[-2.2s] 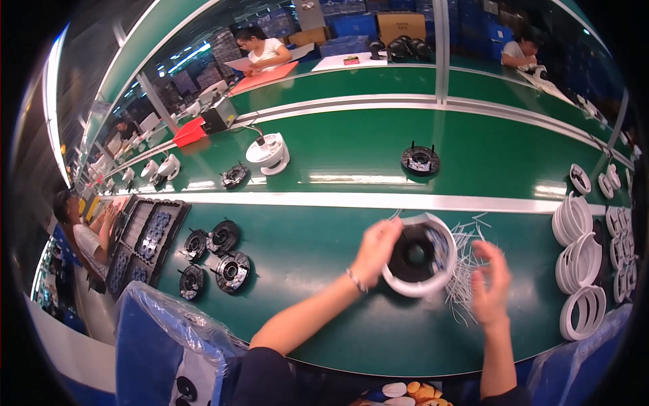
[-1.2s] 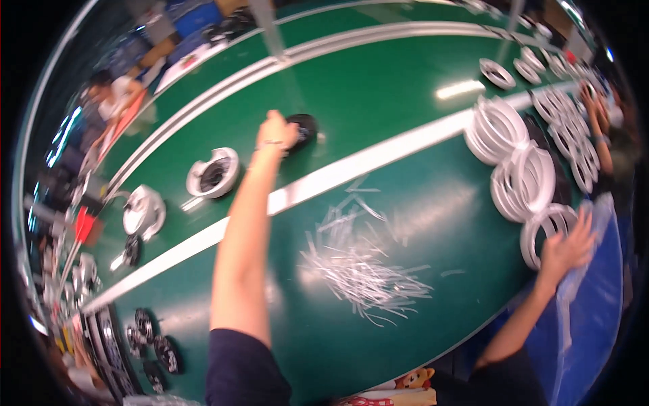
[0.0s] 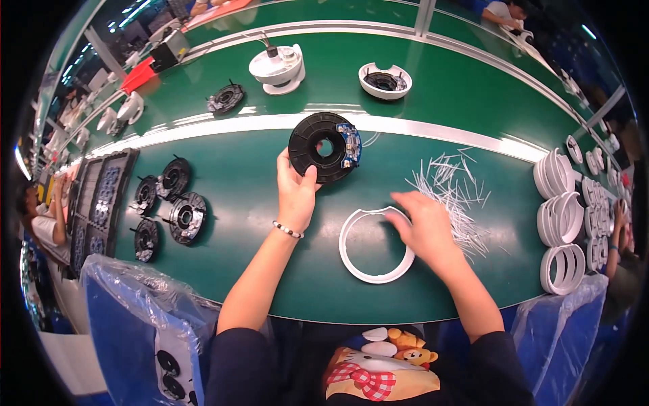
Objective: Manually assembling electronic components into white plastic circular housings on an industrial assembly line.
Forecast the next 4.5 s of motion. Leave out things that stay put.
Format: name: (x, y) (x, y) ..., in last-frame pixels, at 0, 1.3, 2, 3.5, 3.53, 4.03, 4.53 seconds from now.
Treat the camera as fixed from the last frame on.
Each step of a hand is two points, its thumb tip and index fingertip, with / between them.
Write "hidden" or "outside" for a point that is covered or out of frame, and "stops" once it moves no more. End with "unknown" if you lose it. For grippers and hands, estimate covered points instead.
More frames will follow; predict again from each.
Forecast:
black disc with circuit board: (324, 148) (358, 210) (363, 223) hidden hidden (264, 85) (264, 85)
white plastic ring housing: (376, 245) (370, 207) (366, 222) hidden hidden (264, 85) (264, 85)
black disc with circuit board: (226, 98) (226, 98) (226, 98) (226, 98) (226, 98) (328, 95) (313, 143)
white plastic ring housing: (563, 269) (563, 269) (563, 269) (560, 273) (562, 274) (436, 257) (386, 257)
left hand: (315, 165)/(299, 143) (328, 174)/(366, 175) (311, 176)/(372, 187) (266, 55)/(248, 37) (275, 55)/(259, 35) (315, 91)/(310, 80) (301, 157)/(292, 142)
right hand: (390, 220)/(397, 197) (366, 256)/(397, 167) (378, 265)/(383, 177) (554, 271)/(555, 270) (555, 272)/(558, 271) (422, 288)/(431, 283) (367, 296)/(375, 222)

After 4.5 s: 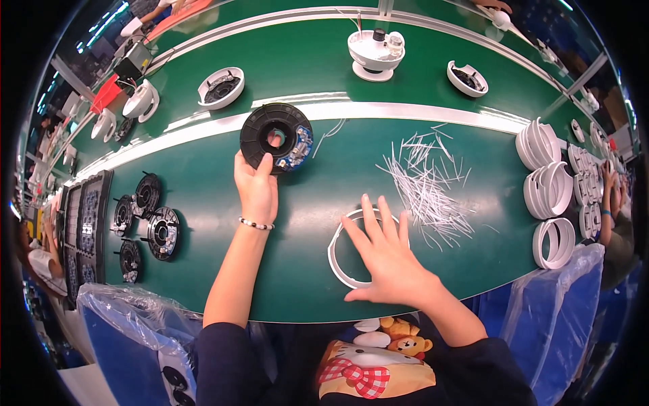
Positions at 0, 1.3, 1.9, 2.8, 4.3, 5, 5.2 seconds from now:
black disc with circuit board: (277, 138) (343, 210) (339, 207) (378, 92) (374, 69) stops
white plastic ring housing: (367, 249) (347, 205) (340, 207) (384, 93) (373, 68) stops
black disc with circuit board: (163, 232) (163, 232) (163, 232) (163, 232) (178, 232) (269, 173) (345, 135)
white plastic ring housing: (555, 244) (555, 244) (555, 244) (555, 244) (409, 242) (363, 236) (400, 144)
left hand: (268, 154)/(257, 139) (304, 169)/(356, 170) (278, 167)/(352, 167) (353, 75)/(368, 76) (181, 229)/(187, 197) (259, 160)/(258, 147) (329, 128)/(323, 109)
right hand: (353, 291)/(351, 214) (326, 255)/(387, 151) (331, 262)/(363, 162) (502, 206)/(543, 189) (411, 277)/(413, 274) (365, 274)/(369, 192) (378, 170)/(426, 123)

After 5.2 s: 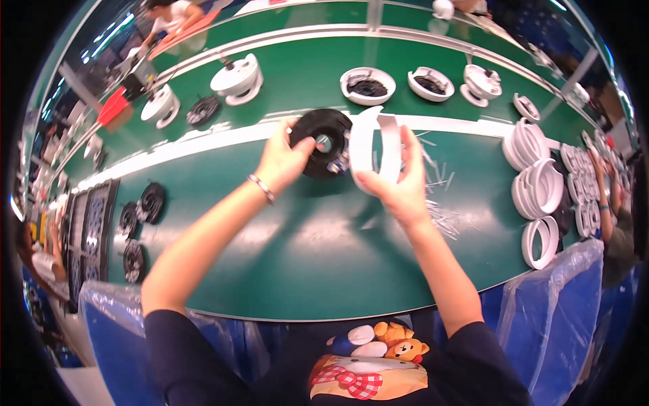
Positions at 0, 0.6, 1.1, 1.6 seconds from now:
black disc with circuit board: (323, 143) (343, 200) (338, 193) (338, 189)
white plastic ring housing: (375, 150) (362, 171) (345, 190) (345, 189)
left hand: (315, 140)/(309, 123) (319, 166)/(355, 168) (304, 164)/(344, 165) (306, 166)/(340, 163)
right hand: (355, 174)/(404, 130) (353, 194)/(391, 148) (333, 235)/(372, 159) (337, 234)/(371, 154)

